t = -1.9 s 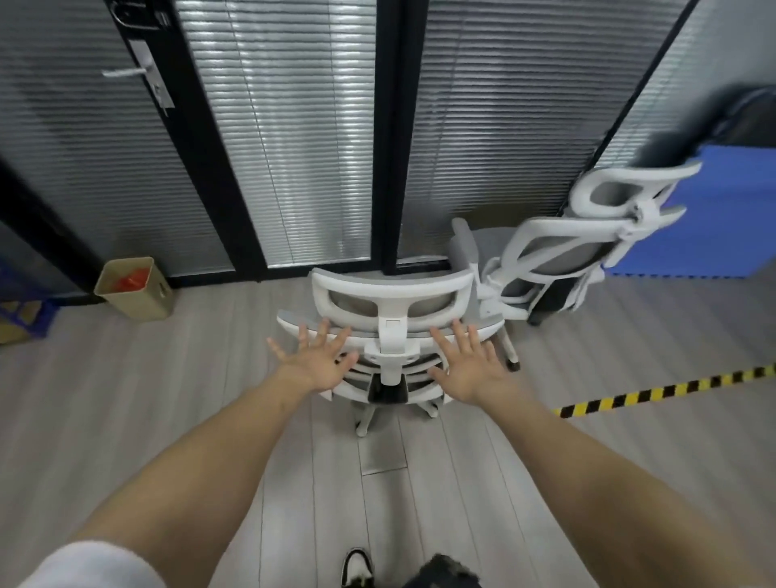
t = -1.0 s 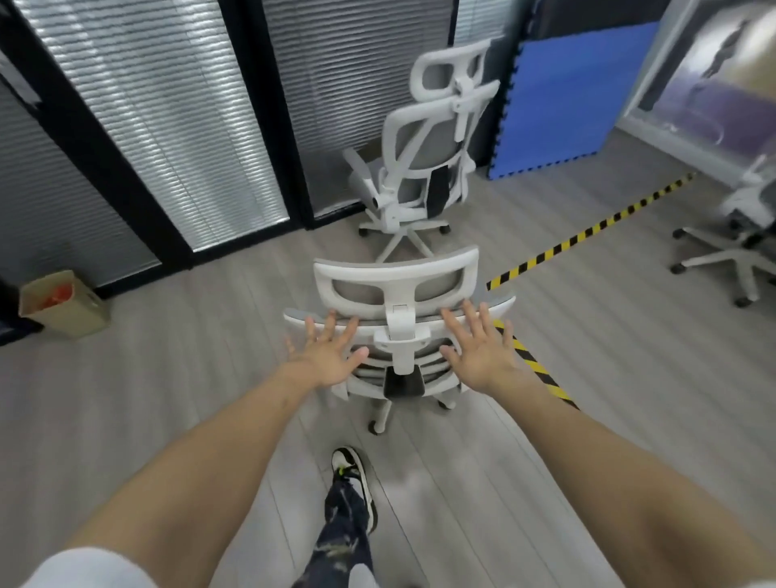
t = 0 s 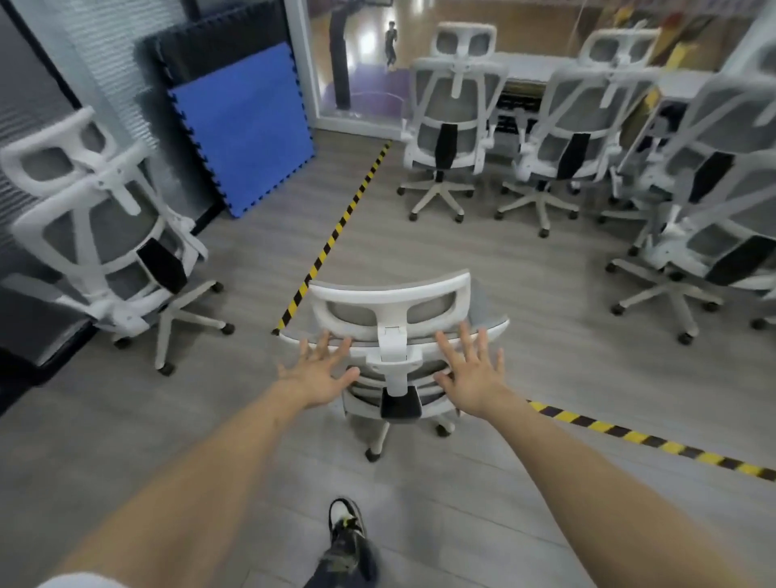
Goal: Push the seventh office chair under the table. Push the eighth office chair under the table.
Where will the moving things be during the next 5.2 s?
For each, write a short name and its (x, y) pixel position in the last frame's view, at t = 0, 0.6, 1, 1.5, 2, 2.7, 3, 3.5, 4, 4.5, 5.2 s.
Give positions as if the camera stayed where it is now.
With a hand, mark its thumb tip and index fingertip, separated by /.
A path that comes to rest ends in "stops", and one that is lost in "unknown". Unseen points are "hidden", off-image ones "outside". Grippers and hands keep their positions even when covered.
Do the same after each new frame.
white mesh office chair: (395, 364) (478, 289) (516, 254) (556, 214) (576, 194) stops
white mesh office chair: (115, 249) (115, 249) (115, 249) (115, 249) (115, 249) (115, 249) (115, 249) (115, 249) (125, 227) (138, 237) (166, 250)
left hand: (358, 369)/(350, 339) (470, 238)/(459, 228) (516, 198)/(510, 187) (573, 154)/(564, 147) (596, 136)/(587, 127) (493, 119)/(485, 116) (365, 137)/(353, 136) (180, 183)/(163, 186) (82, 185)/(64, 189) (75, 198)/(48, 193) (97, 217)/(73, 211)
right hand: (438, 370)/(440, 331) (522, 265)/(532, 240) (566, 216)/(575, 196) (617, 169)/(623, 151) (634, 150)/(641, 132) (538, 113)/(539, 115) (406, 118)/(405, 119) (220, 147)/(215, 146) (125, 157)/(117, 150) (116, 176)/(109, 160) (137, 195)/(142, 178)

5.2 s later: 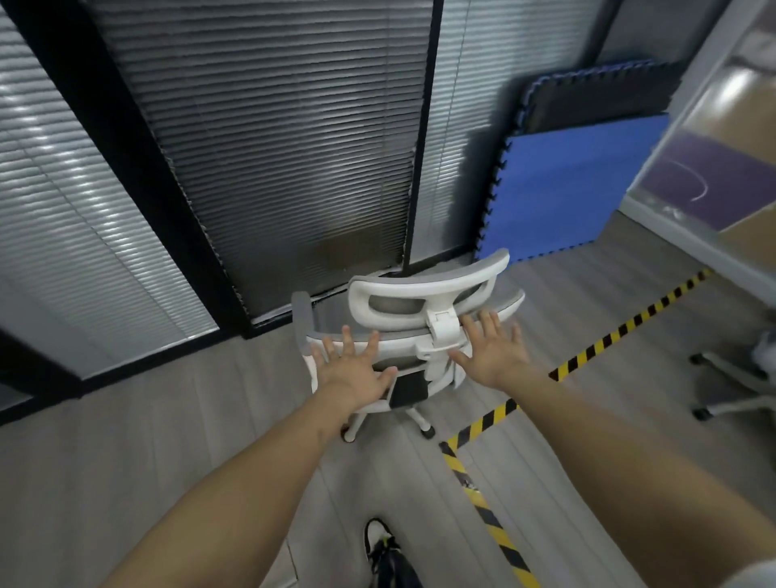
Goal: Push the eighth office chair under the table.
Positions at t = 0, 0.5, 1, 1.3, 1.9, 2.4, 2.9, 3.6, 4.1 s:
white mesh office chair: (415, 349) (479, 449) (518, 513) (555, 530) (713, 518) outside outside outside outside
left hand: (394, 364)/(372, 327) (435, 471)/(431, 408) (483, 515)/(488, 444) (521, 515)/(539, 452) (716, 495)/(727, 439) outside outside outside outside
right hand: (451, 345)/(466, 312) (529, 485)/(550, 442) outside/(622, 578) outside outside outside outside outside outside

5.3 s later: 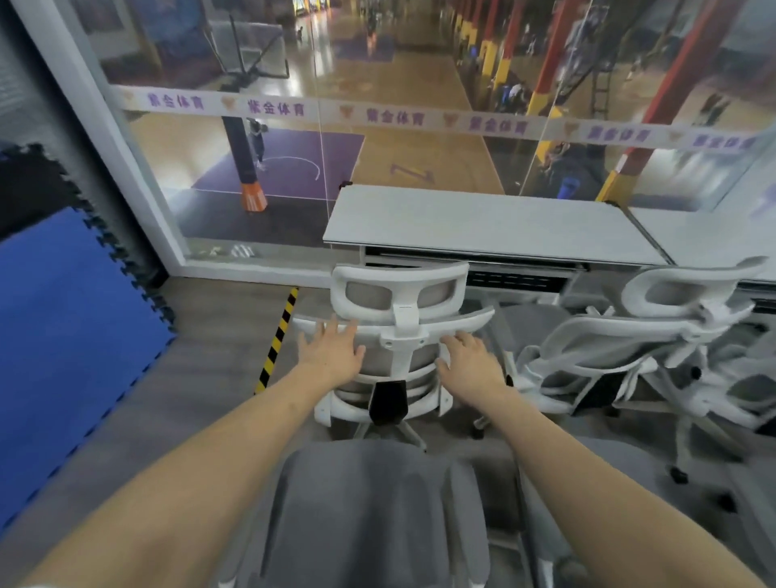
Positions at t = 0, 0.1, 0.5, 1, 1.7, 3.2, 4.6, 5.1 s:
white mesh office chair: (364, 515) (364, 515) (364, 515) (364, 515) (364, 515) (364, 515) outside outside
white mesh office chair: (393, 354) (395, 353) (392, 349) (391, 329) stops
left hand: (361, 345)/(352, 319) (367, 341)/(357, 312) (362, 331)/(355, 303) (358, 312)/(352, 280) (366, 304)/(358, 270) (320, 364)/(316, 358) outside outside
right hand: (440, 359)/(446, 340) (443, 359)/(448, 331) (439, 336)/(447, 302) (425, 319)/(438, 288) (430, 308)/(442, 280) (403, 382)/(412, 382) outside outside

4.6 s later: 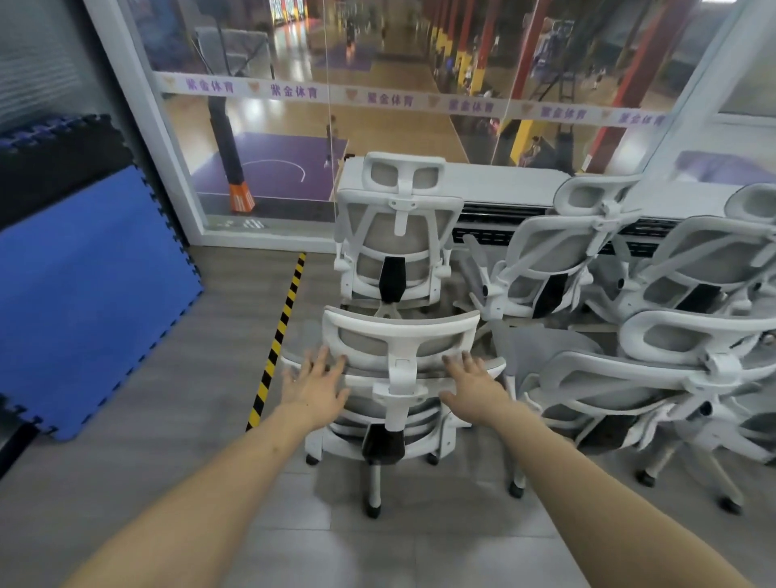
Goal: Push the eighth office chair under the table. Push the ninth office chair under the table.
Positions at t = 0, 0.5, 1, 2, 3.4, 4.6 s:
white mesh office chair: (393, 400) (381, 418) (382, 476) (394, 514) (414, 515) (472, 521)
left hand: (347, 385)/(343, 352) (341, 423)/(336, 381) (330, 487)/(328, 434) (341, 508)/(341, 449) (364, 521)/(357, 457) (695, 433)/(669, 409)
right hand: (443, 392)/(447, 355) (435, 423)/(440, 379) (440, 477)/(440, 431) (451, 516)/(460, 461) (466, 511)/(476, 457) (753, 455)/(738, 434)

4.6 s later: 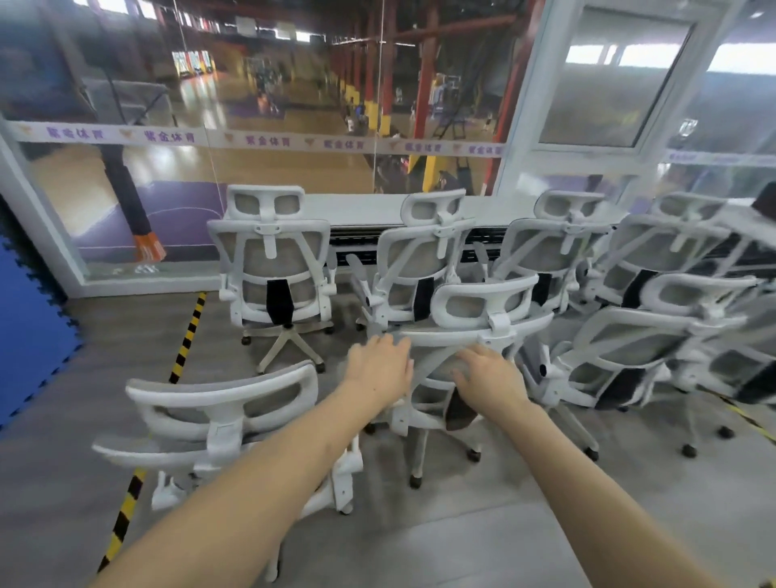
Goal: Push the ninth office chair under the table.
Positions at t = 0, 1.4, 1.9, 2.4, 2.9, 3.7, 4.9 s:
left hand: (409, 355)/(402, 345) (439, 224)/(429, 224) (430, 228)/(423, 219) (430, 233)/(419, 221) (416, 230)/(408, 218) stops
right hand: (457, 367)/(457, 356) (475, 224)/(470, 224) (463, 231)/(459, 221) (453, 231)/(451, 216) (447, 226)/(445, 214) stops

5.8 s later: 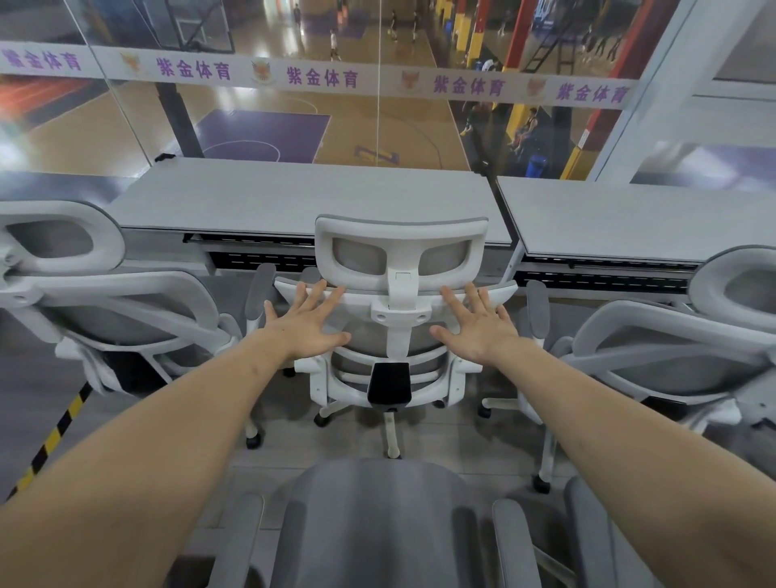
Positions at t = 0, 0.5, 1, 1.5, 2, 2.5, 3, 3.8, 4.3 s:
white mesh office chair: (378, 531) (378, 531) (378, 531) (378, 531) hidden outside hidden hidden hidden
left hand: (349, 334)/(342, 286) (342, 334)/(338, 285) (341, 375)/(341, 331) outside unknown
right hand: (434, 326)/(445, 286) (429, 328)/(442, 287) (451, 354)/(456, 336) outside unknown

